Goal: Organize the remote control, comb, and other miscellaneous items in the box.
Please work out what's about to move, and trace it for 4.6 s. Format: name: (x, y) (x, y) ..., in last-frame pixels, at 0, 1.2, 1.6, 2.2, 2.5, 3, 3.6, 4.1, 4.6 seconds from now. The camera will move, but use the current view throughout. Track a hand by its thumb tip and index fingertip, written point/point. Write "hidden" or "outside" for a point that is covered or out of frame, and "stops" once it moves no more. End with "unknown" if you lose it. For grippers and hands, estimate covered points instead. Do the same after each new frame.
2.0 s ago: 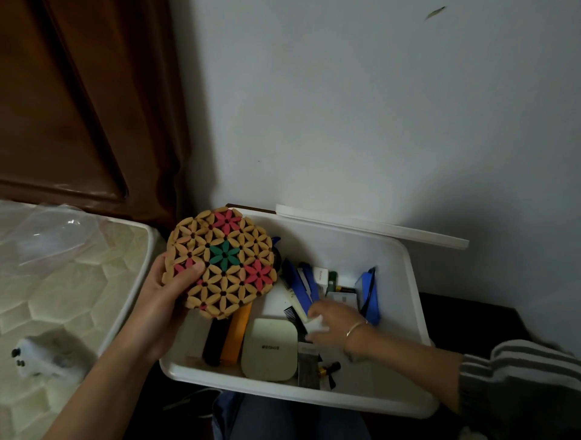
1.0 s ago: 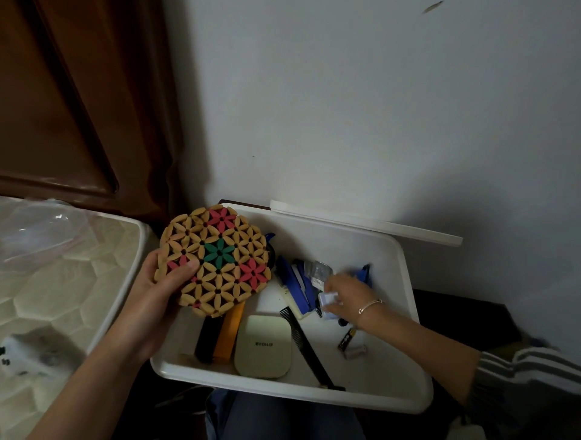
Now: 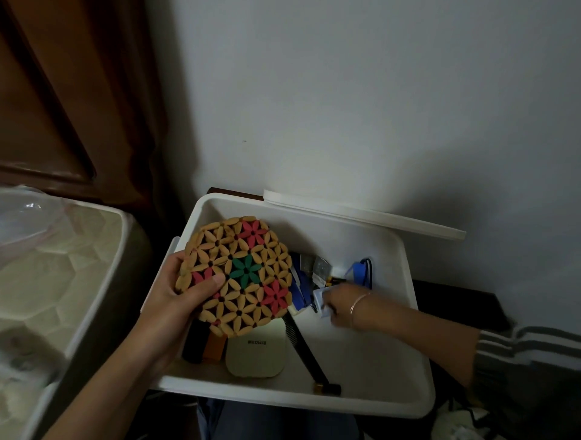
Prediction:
round wooden flower-pattern trivet: (236, 276) (236, 279) (236, 281) (290, 324) (326, 352) (331, 351) (344, 357) (334, 344) (335, 350)
black comb: (305, 350) (305, 350) (297, 336) (365, 262) (384, 247) (398, 245) (401, 247) stops
black and gold battery: (327, 389) hidden hidden (392, 279) (412, 272) (425, 272) (427, 275) (424, 273) (427, 277)
left hand: (218, 280)/(210, 248) (222, 282)/(211, 252) (225, 283)/(213, 254) (287, 313)/(276, 295) (318, 341)/(311, 342) (321, 343)/(308, 315) (337, 348)/(346, 316) (315, 370)/(352, 374) (272, 333)/(275, 297)
right hand: (333, 311)/(329, 305) (306, 330)/(310, 323) (299, 340)/(306, 329) (360, 278)/(372, 283) (366, 265)/(375, 273) (374, 262)/(381, 270) (373, 261)/(377, 266) (372, 262)/(377, 267) (369, 264)/(375, 261)

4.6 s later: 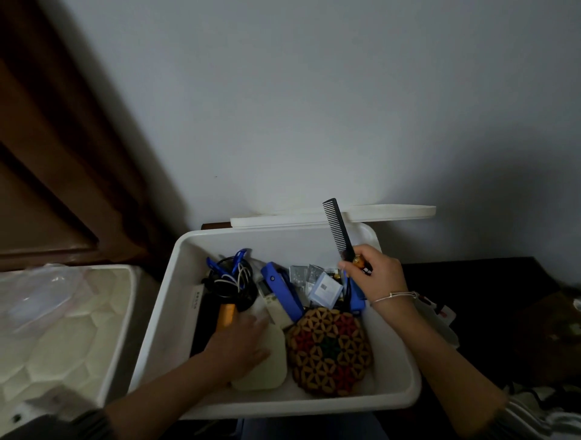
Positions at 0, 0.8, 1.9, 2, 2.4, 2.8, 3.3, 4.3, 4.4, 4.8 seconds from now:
black comb: (343, 241) (306, 282) (313, 362) stops
small white and pale blue box: (325, 290) hidden (331, 286) (328, 287) (335, 342) (335, 348) stops
small clear plastic case: (299, 274) (299, 274) (299, 274) (299, 274) (299, 274) hidden hidden (277, 330) (268, 332) (268, 332)
small clear plastic case with white label: (314, 276) (314, 276) (314, 276) (314, 276) (314, 276) (320, 274) (320, 277) (311, 313) (313, 294) (273, 314)
black and gold battery: (362, 265) (329, 296) (377, 264) (377, 264) (380, 262) (376, 263) (375, 263) (345, 292) (357, 291) (307, 342)
left hand: (270, 348)/(269, 313) (290, 282)/(298, 280) (332, 288)/(312, 275) (329, 276)/(315, 275) (343, 322)/(333, 317) (328, 279)/(302, 264) (313, 278)/(304, 264) (287, 310)/(291, 310) (271, 307)/(278, 302) (263, 323)/(265, 306)
right hand: (339, 262)/(345, 257) (306, 299)/(320, 309) (361, 254)/(360, 262) (361, 253)/(362, 263) (364, 250)/(366, 265) (361, 251)/(363, 266) (361, 251)/(363, 267) (314, 301)/(327, 304) (322, 287)/(336, 296) (273, 336)/(284, 350)

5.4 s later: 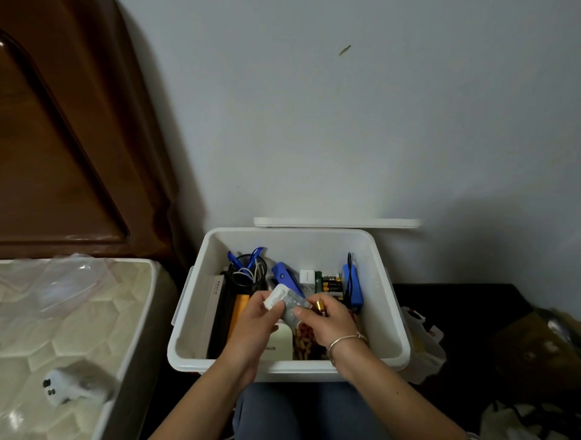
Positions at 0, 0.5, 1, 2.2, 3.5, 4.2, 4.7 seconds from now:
small clear plastic case: (288, 306) (308, 312) (329, 268) (334, 260) (337, 256) (345, 243) (319, 267)
small clear plastic case with white label: (290, 304) (310, 308) (329, 264) (335, 257) (338, 253) (346, 241) (320, 266)
black and gold battery: (320, 308) (331, 303) (352, 275) (353, 270) (357, 268) (364, 264) (342, 276)
blue stapler: (286, 278) (286, 278) (288, 279) (299, 283) (293, 284) hidden hidden
white remote control: (280, 296) (280, 296) hidden (272, 294) (276, 285) (275, 292) (275, 292)
left hand: (283, 302)/(287, 297) (304, 309)/(306, 311) (304, 284)/(289, 291) (306, 297)/(291, 284) (298, 296)/(279, 278) (308, 291)/(312, 270) (312, 268)/(317, 275)
right hand: (292, 308)/(296, 308) (310, 318)/(313, 315) (332, 276)/(333, 274) (335, 267)/(337, 265) (339, 264)/(341, 262) (346, 255)/(350, 251) (320, 277)/(323, 274)

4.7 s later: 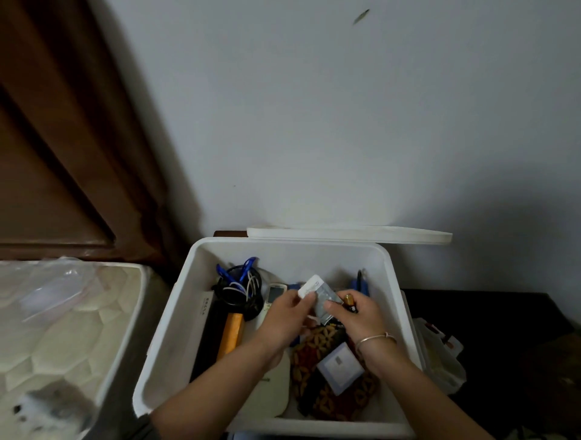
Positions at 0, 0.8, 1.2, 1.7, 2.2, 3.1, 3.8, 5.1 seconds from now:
small white and pale blue box: (340, 368) (340, 368) (340, 368) (340, 368) (340, 368) (340, 368) (340, 368) (285, 333)
small clear plastic case: (320, 298) (238, 354) (265, 326) hidden hidden hidden (254, 318) hidden
small clear plastic case with white label: (320, 298) (238, 354) (265, 326) hidden hidden hidden (254, 318) hidden
black and gold battery: (350, 302) (363, 311) (372, 308) (364, 310) (365, 299) (377, 287) (368, 291) hidden
left hand: (313, 292)/(319, 299) (238, 333)/(235, 344) (262, 314)/(260, 317) (243, 314)/(242, 325) (247, 330)/(248, 326) (307, 296)/(313, 290) (331, 294)/(332, 283) (299, 348)/(282, 325)
right hand: (322, 302)/(326, 300) (344, 304)/(343, 311) (352, 297)/(351, 301) (345, 299)/(344, 303) (357, 296)/(350, 285) (369, 285)/(367, 267) (359, 292)/(364, 272) (335, 283)/(333, 288)

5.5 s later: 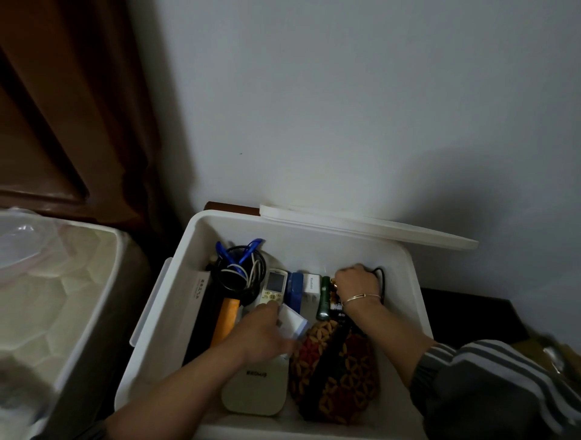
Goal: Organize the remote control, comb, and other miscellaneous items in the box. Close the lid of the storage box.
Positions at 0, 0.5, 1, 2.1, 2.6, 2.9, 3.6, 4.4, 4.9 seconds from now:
black comb: (325, 367) (326, 367) (318, 341) (310, 421) (312, 421) (302, 413) stops
small white and pale blue box: (290, 322) (288, 320) (283, 316) (272, 326) (272, 327) (294, 326) (250, 314) (257, 358) (259, 359)
left hand: (304, 339)/(287, 320) (296, 337)/(283, 309) (295, 333)/(280, 301) (285, 343)/(273, 306) (284, 345)/(272, 305) (311, 337)/(291, 294) (245, 311)/(241, 291) (247, 335)/(243, 323) (290, 305)/(296, 295)
right hand: (348, 281)/(346, 278) (341, 326)/(330, 310) (341, 318)/(333, 309) (337, 407)/(340, 405) (335, 420)/(339, 390) (366, 325)/(370, 309) (402, 310)/(418, 271) (401, 312)/(415, 272) (395, 311)/(415, 274)

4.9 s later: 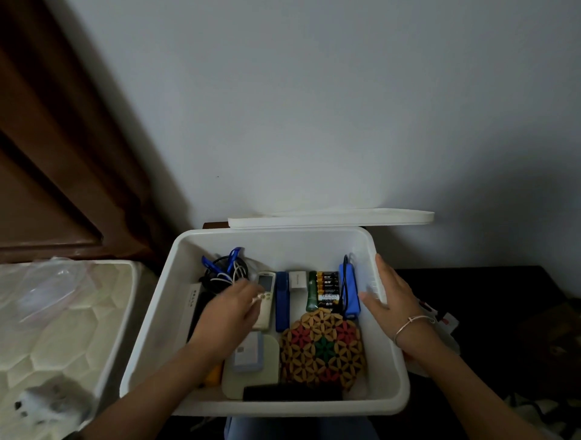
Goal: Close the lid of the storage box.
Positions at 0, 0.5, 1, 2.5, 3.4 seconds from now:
white storage box lid: (330, 219) (330, 219) (335, 203) (273, 308) (273, 313)
left hand: (261, 299)/(267, 289) (233, 199)/(225, 210) (239, 188)/(236, 198) (175, 265)/(181, 255) (178, 297)/(158, 280)
right hand: (359, 290)/(376, 253) (414, 182)/(423, 188) (433, 182)/(430, 187) (370, 275)/(386, 249) (347, 319)/(373, 277)

